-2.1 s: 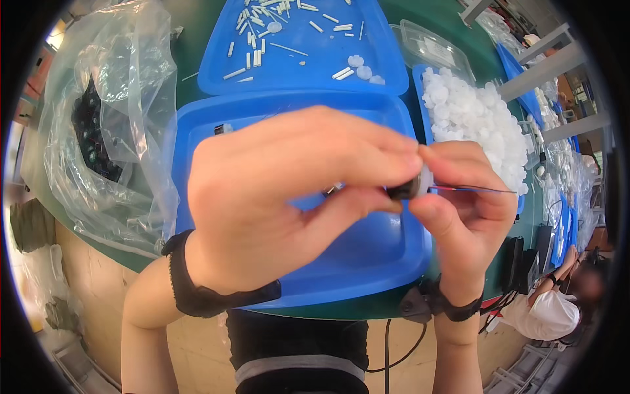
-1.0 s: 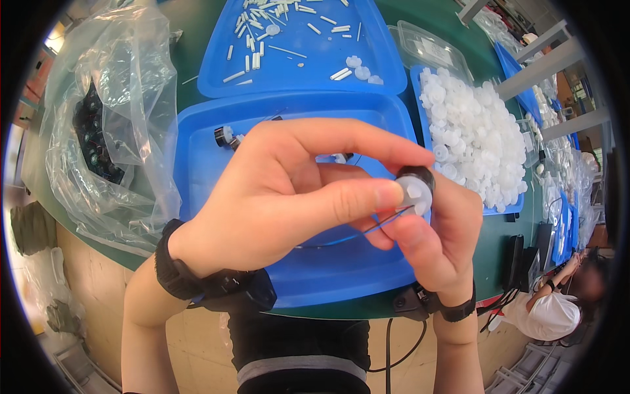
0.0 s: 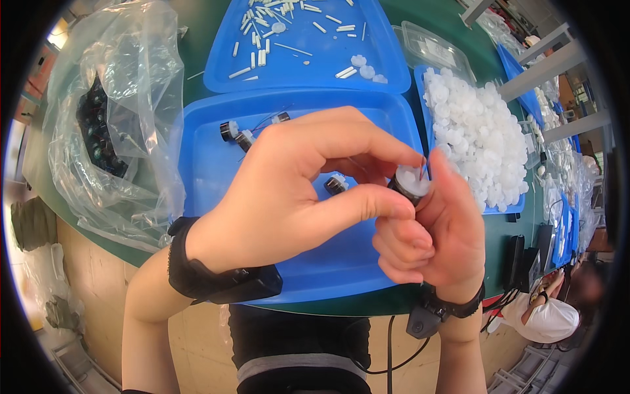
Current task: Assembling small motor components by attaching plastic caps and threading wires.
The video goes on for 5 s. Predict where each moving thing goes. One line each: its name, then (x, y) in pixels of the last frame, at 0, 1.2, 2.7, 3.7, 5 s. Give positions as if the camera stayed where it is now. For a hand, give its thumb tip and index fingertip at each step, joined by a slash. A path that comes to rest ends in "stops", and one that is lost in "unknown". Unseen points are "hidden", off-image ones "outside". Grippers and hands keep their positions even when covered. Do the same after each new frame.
black motor with white cap and wires: (409, 184) (378, 168) (378, 168) (378, 168) hidden
black motor with green board and wires: hidden hidden (325, 142) (313, 124) hidden
translucent white plastic cap: (358, 61) (358, 61) (385, 55) (412, 117) (373, 117)
left hand: (380, 207)/(404, 161) (56, 140)/(65, 145) (351, 126)/(336, 150) (352, 131)/(357, 121) (349, 153)/(357, 141)
right hand: (437, 150)/(412, 218) (372, 182)/(388, 195) (397, 91)/(393, 81) (413, 148)/(406, 115) (400, 168)/(410, 130)

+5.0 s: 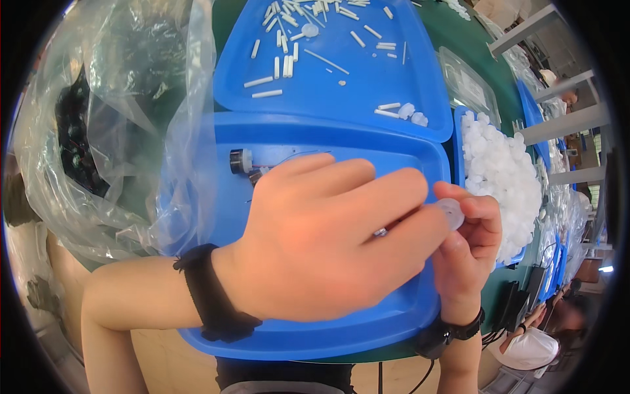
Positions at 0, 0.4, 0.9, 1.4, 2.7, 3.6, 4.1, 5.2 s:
translucent white plastic cap: (449, 213) (460, 216) (457, 217) (452, 217) hidden hidden (450, 209) (464, 219)
left hand: (391, 222)/(408, 217) (382, 224)/(400, 216) (385, 217)/(400, 214) (382, 213)/(396, 211) (381, 216)/(394, 213) (390, 219)/(399, 216) (396, 215)/(416, 203) (409, 213)/(424, 217)
right hand: (438, 241)/(462, 206) (439, 243)/(466, 207) (432, 240)/(462, 209) (431, 238)/(459, 206) (431, 238)/(461, 205) (426, 244)/(454, 210) (438, 242)/(466, 197) (439, 251)/(476, 208)

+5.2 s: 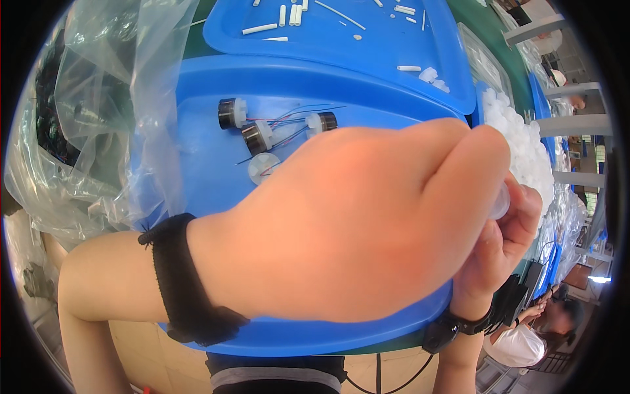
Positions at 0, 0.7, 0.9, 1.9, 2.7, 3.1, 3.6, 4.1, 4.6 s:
translucent white plastic cap: (500, 201) hidden hidden (495, 209) (495, 204) (494, 207) (492, 211) (490, 216) (486, 211)
left hand: (439, 188)/(461, 194) (434, 183)/(470, 188) (426, 177)/(461, 174) (427, 191)/(452, 189) (446, 199)/(462, 199) (440, 200)/(455, 208) (433, 212)/(454, 214) (440, 199)/(458, 210) (445, 201)/(458, 216)
right hand: (465, 237)/(509, 190) (456, 234)/(498, 193) (458, 234)/(501, 194) (451, 238)/(499, 199) (457, 235)/(506, 195) (456, 235)/(501, 198) (468, 243)/(503, 187) (461, 247)/(501, 194) (462, 246)/(504, 194)

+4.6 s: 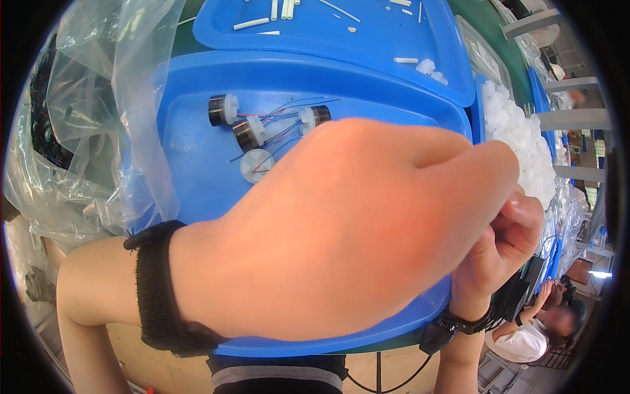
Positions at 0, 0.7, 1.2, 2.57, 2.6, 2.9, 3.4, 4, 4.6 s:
black motor with green board and wires: hidden hidden hidden (393, 177) (393, 180) (392, 179) (399, 181) (380, 159) (380, 171)
translucent white plastic cap: (487, 206) (481, 200) (483, 198) (494, 184) (494, 184) (485, 186) (479, 193) (476, 180) (461, 201)
left hand: (444, 196)/(458, 212) (435, 197)/(450, 188) (440, 191)/(455, 182) (443, 177)/(446, 172) (445, 182)/(446, 177) (445, 184)/(447, 178) (436, 189)/(450, 184) (454, 203)/(473, 156) (440, 246)/(472, 193)
right hand: (462, 243)/(506, 189) (454, 257)/(496, 194) (458, 259)/(502, 194) (478, 231)/(507, 167) (480, 232)/(508, 167) (467, 228)/(503, 173) (458, 235)/(498, 180) (458, 214)/(481, 191) (451, 223)/(477, 211)

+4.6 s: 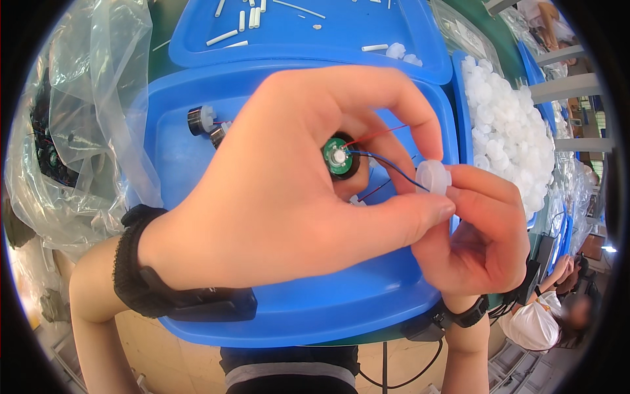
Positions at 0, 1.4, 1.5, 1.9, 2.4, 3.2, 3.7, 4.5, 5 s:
black motor with green board and wires: (339, 157) hidden hidden (383, 168) hidden hidden hidden hidden hidden
translucent white plastic cap: (433, 178) (423, 185) (427, 185) (449, 180) (481, 197) (480, 206) hidden hidden hidden
left hand: (413, 228)/(439, 168) (378, 195)/(437, 156) (380, 196)/(439, 150) (416, 187)/(455, 128) (419, 171)/(443, 157) (434, 178)/(457, 169) (437, 182)/(460, 178) (439, 186)/(461, 183) (431, 188)/(450, 185)
right hand: (430, 203)/(455, 188) (458, 193)/(453, 144) (460, 191)/(454, 145) (461, 213)/(457, 140) (484, 234)/(482, 145) (471, 235)/(497, 173) (461, 239)/(484, 176) (466, 242)/(495, 175) (450, 243)/(481, 182)

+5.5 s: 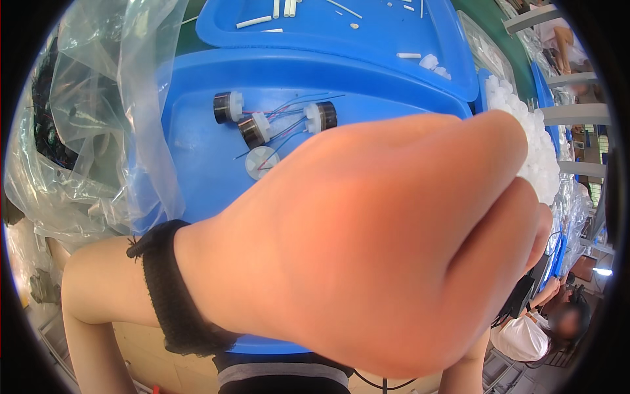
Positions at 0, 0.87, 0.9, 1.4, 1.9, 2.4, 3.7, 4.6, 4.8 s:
left hand: (465, 207)/(483, 211) (464, 215)/(482, 219) (464, 215)/(481, 219) (463, 217)/(481, 221) (462, 215)/(475, 222) (465, 215)/(478, 223) (467, 184)/(481, 189) (433, 177)/(463, 158) (434, 180)/(465, 169)
right hand: (462, 259)/(496, 213) (462, 258)/(491, 214) (462, 258)/(490, 214) (464, 258)/(494, 211) (472, 251)/(499, 198) (463, 254)/(504, 202) (463, 245)/(493, 202) (466, 233)/(502, 187) (458, 244)/(499, 198)

